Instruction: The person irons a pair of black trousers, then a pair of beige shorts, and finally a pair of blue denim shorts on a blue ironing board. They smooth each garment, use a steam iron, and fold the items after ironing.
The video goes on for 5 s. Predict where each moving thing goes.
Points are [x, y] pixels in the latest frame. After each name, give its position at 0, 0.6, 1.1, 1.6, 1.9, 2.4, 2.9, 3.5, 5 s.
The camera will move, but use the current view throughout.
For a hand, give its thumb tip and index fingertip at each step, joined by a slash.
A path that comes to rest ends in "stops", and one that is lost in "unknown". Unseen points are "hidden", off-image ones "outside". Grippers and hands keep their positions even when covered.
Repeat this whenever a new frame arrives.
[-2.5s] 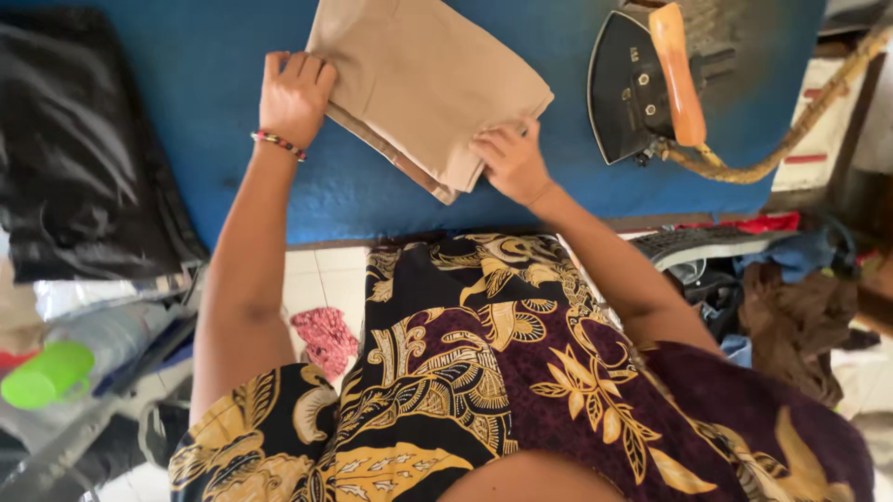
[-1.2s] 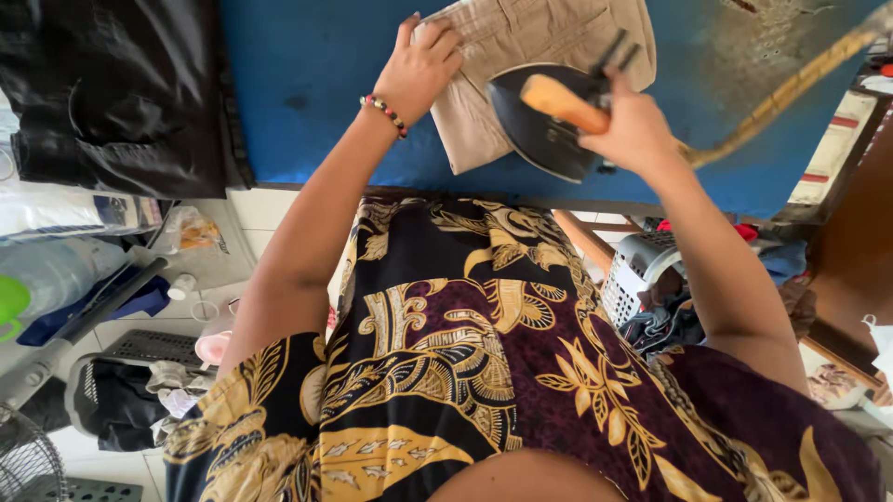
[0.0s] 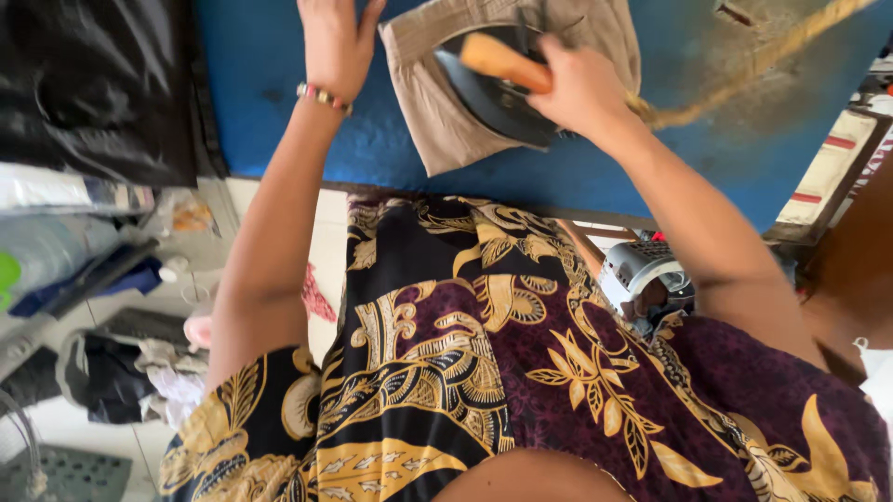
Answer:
beige shorts: [500, 77] [507, 74] [504, 63] [92, 48] [103, 38] stops
steam iron with wooden handle: [502, 84] [715, 61] stops
blue denim shorts: hidden hidden hidden hidden hidden [682, 384] [682, 384] [665, 416] outside
right hand: [536, 95]/[546, 47] [703, 70]/[728, 51] [595, 64]/[600, 61] outside outside [615, 219]/[621, 217] [676, 329]/[710, 355] [696, 431]/[689, 425] outside

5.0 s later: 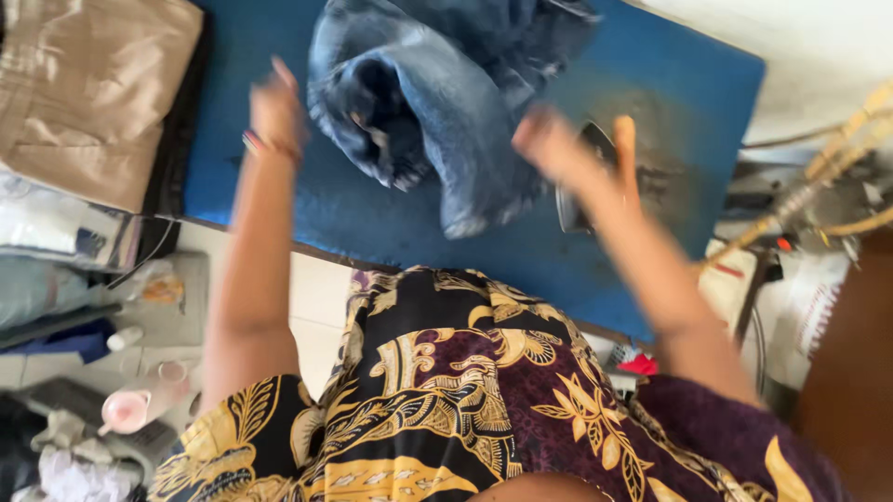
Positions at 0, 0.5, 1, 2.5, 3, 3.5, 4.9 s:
blue denim shorts: [440, 98] [473, 98] [441, 163] [418, 324] [442, 218] [440, 205] [427, 210]
left hand: [306, 118]/[283, 45] [387, 126]/[380, 119] unknown
right hand: [512, 117]/[533, 93] [605, 161]/[603, 152] [613, 223]/[613, 224] [560, 371]/[560, 360] [492, 219]/[514, 187] [491, 200]/[493, 186] [544, 191]/[546, 183]

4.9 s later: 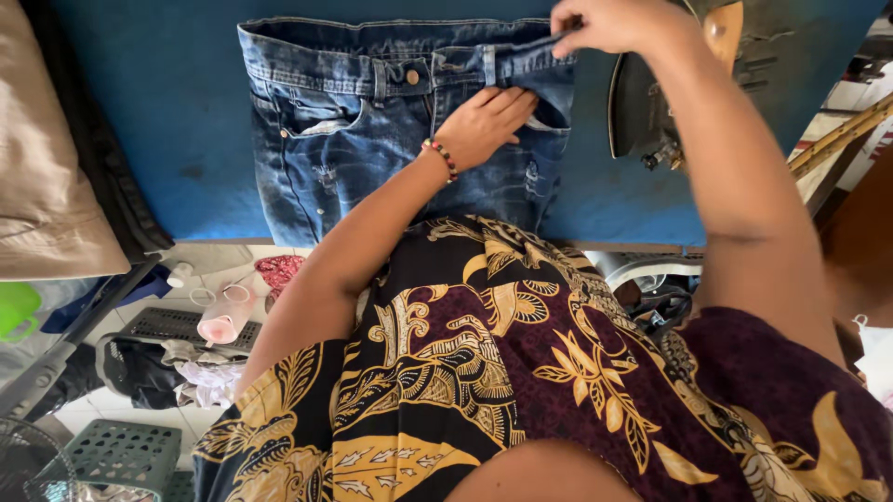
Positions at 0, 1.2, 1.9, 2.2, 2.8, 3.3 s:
steam iron with wooden handle: [659, 98] [651, 121] [508, 188] [516, 140] [356, 179] [352, 114]
blue denim shorts: [405, 132] [421, 144] stops
left hand: [517, 137]/[532, 106] [461, 49]/[448, 22] [294, 144]/[258, 138] [321, 182]/[289, 175] [271, 182]/[249, 179] [253, 172]/[239, 170]
right hand: [559, 57]/[561, 39] [684, 109]/[701, 106] [547, 190]/[562, 156] [548, 129]/[567, 112] [394, 153]/[386, 120] [414, 58]/[417, 21]

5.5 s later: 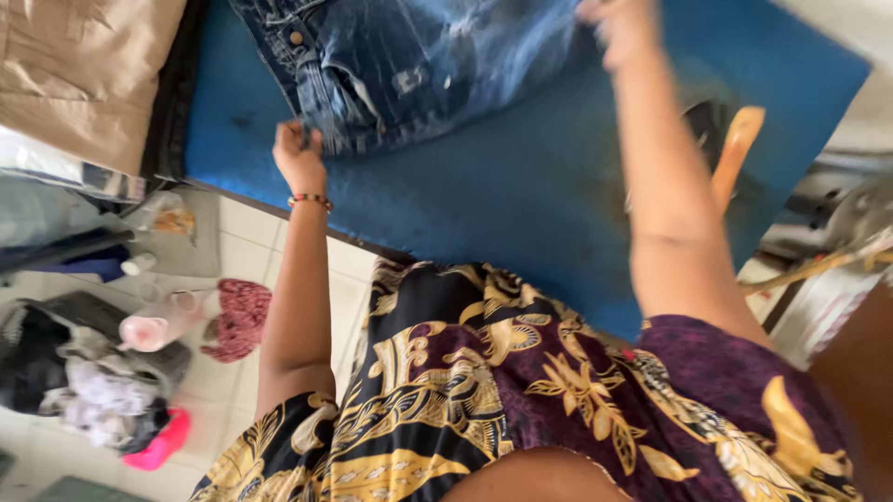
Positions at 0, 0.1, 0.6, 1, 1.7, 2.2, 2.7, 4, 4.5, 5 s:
steam iron with wooden handle: [714, 151] [714, 151] [714, 151] [714, 151] [714, 151] [657, 186] [503, 193] [642, 213] stops
blue denim shorts: [412, 63] [413, 45] [420, 148] [410, 141] [407, 149] [407, 149] [407, 149] [452, 150] [441, 186] [449, 167]
left hand: [314, 116]/[297, 111] [285, 110]/[269, 103] [297, 187]/[292, 150] [502, 137]/[523, 96] [478, 205]/[483, 157] [457, 216]/[469, 177] [356, 194]/[345, 151] [254, 144]/[252, 139] unknown

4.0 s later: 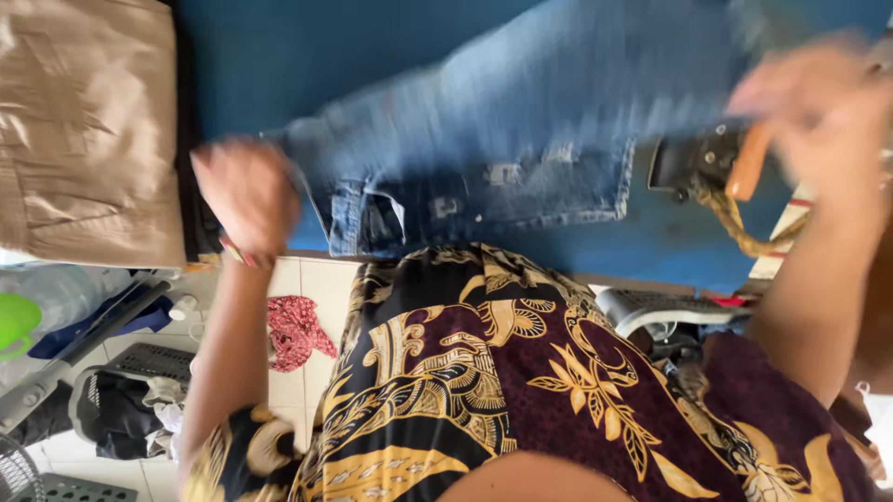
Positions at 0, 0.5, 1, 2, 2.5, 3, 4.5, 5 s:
blue denim shorts: [488, 125] [469, 158] [479, 139] [467, 141] [462, 161] [462, 161] [437, 169] [440, 167]
right hand: [761, 111]/[745, 105] [631, 81]/[644, 94] [628, 56]/[661, 32] [612, 135]/[630, 128] [636, 119]/[644, 117] [605, 126]/[611, 120] [586, 163]/[581, 148] [443, 191]/[449, 136]

